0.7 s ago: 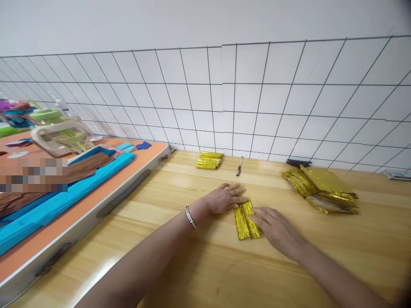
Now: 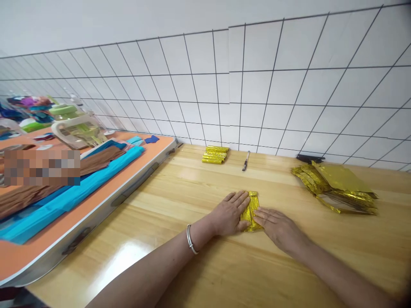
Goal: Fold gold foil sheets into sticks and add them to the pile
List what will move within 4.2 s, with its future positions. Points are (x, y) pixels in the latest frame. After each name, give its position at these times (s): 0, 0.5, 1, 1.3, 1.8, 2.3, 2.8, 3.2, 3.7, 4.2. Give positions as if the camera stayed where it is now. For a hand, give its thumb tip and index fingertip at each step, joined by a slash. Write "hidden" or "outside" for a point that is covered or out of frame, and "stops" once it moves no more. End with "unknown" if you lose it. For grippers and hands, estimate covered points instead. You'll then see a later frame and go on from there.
left hand: (250, 224)/(252, 199) (251, 232)/(253, 200) (251, 232)/(252, 200) (247, 227)/(251, 200) (237, 225)/(246, 215) (241, 231)/(245, 230) (243, 226)/(242, 229) (243, 226)/(244, 226) (243, 225)/(244, 226) (242, 226)/(239, 228)
right hand: (266, 225)/(254, 218) (266, 228)/(252, 216) (262, 235)/(252, 197) (262, 234)/(253, 200) (264, 230)/(256, 224) (265, 231)/(256, 227) (260, 228)/(258, 228) (260, 228)/(258, 227) (259, 224)/(260, 228) (259, 224)/(260, 228)

